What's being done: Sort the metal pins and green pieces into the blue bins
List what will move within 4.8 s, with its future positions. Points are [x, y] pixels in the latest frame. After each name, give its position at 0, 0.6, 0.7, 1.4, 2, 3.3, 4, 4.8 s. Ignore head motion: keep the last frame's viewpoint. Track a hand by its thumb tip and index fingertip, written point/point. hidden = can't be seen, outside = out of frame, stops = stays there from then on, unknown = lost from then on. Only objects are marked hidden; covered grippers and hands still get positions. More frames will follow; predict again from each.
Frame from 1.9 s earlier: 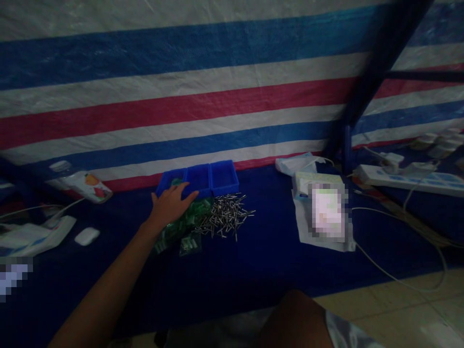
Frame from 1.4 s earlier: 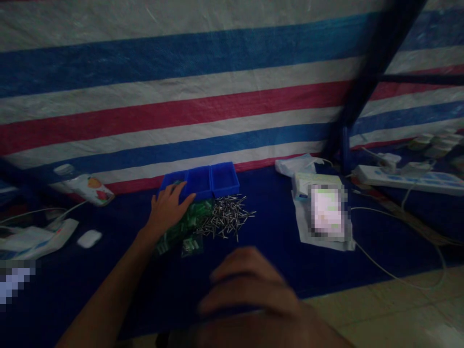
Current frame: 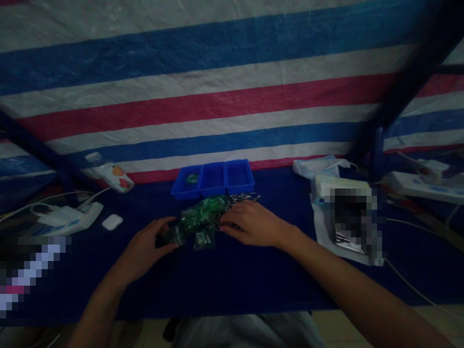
small green plastic packet: [166, 235] [217, 207] [225, 198] [230, 202] [230, 202] [228, 203] [187, 183] [192, 187]
left hand: [176, 240]/[175, 218] [215, 214]/[217, 198] [226, 205]/[228, 185] [231, 210]/[231, 212] [230, 210]/[230, 209] [225, 206]/[227, 199] [183, 181]/[184, 179] [186, 188]/[180, 180]
right hand: [222, 230]/[222, 227] [218, 220]/[222, 225] [227, 209]/[233, 218] [233, 212]/[241, 220] [232, 213]/[240, 216] [238, 207]/[231, 199] [232, 231]/[220, 226] [232, 232]/[222, 227]

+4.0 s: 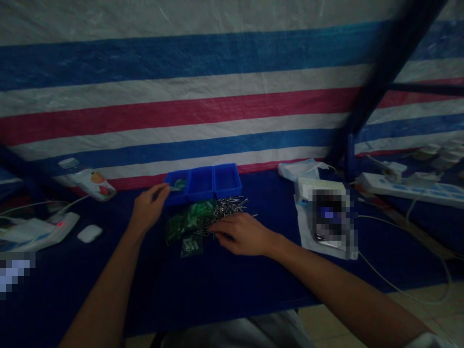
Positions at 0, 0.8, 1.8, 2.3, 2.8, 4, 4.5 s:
left hand: [170, 187]/[170, 185] [173, 194]/[167, 186] [176, 237]/[179, 229] [182, 238]/[177, 228] unknown
right hand: [220, 236]/[208, 232] [219, 237]/[209, 233] [210, 250]/[203, 243] [206, 265]/[203, 258] [199, 263]/[198, 248] [201, 257]/[197, 249] [201, 242]/[201, 243]

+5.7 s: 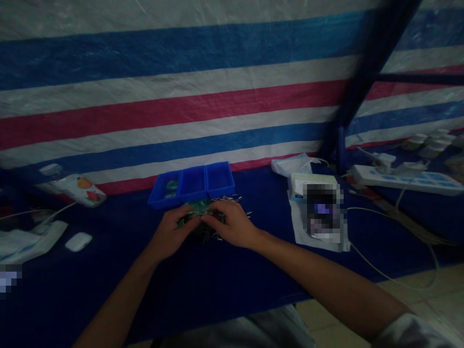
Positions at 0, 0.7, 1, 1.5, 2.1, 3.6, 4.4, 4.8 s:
small green plastic packet: [198, 209] [197, 210] [198, 209] [197, 211] [194, 207] [171, 187] stops
left hand: [200, 216]/[202, 217] [199, 216]/[198, 217] [199, 216]/[198, 218] [199, 219]/[198, 221] [188, 209]/[186, 211] [154, 243]/[153, 237] [157, 244]/[156, 239] [157, 244]/[157, 238]
right hand: [202, 218]/[206, 220] [204, 214]/[205, 218] [203, 217]/[202, 219] [203, 218]/[201, 220] [203, 217]/[202, 204] [338, 237]/[339, 221] [342, 239]/[335, 228] [341, 242]/[331, 237]

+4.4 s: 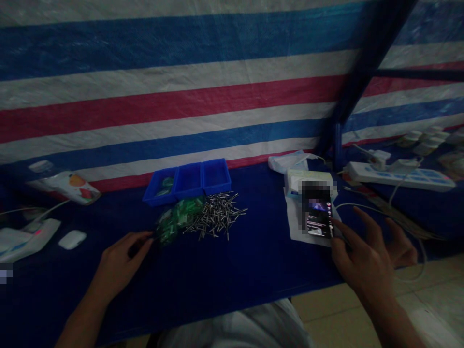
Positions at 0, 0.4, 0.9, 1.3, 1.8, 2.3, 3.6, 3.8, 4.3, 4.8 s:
thin metal pin: [154, 237] [155, 237] [155, 237] [158, 238] [146, 236] [194, 195] [195, 202] stops
left hand: [153, 241]/[152, 236] [153, 241]/[153, 235] [154, 241]/[153, 236] [157, 242]/[158, 238] [144, 240]/[141, 235] [187, 201]/[188, 198] [190, 207]/[190, 203] [190, 207]/[192, 204] stops
right hand: [336, 235]/[329, 224] [335, 238]/[325, 232] [342, 239]/[332, 233] [340, 238]/[330, 235] [295, 250]/[283, 243] [194, 195]/[195, 199] [199, 204]/[197, 204] stops

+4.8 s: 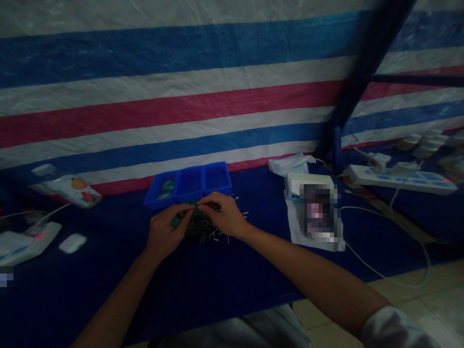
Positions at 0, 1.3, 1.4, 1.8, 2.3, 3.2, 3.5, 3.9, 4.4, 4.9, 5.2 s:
left hand: [191, 211]/[193, 209] [169, 208]/[170, 205] [173, 211]/[173, 207] [186, 217]/[183, 205] [187, 213]/[177, 199] [180, 209]/[175, 195] [181, 209]/[175, 196] [184, 212]/[182, 208] [198, 217]/[192, 206] [197, 217]/[185, 202] [196, 218]/[184, 206]
right hand: [199, 207]/[196, 206] [204, 191]/[204, 194] [207, 195]/[205, 198] [201, 212]/[199, 213] [337, 247]/[345, 232] [322, 242]/[329, 226] [322, 240]/[329, 222] [235, 236]/[226, 210] [199, 211]/[201, 214] [199, 216]/[203, 222] [199, 216]/[204, 223]

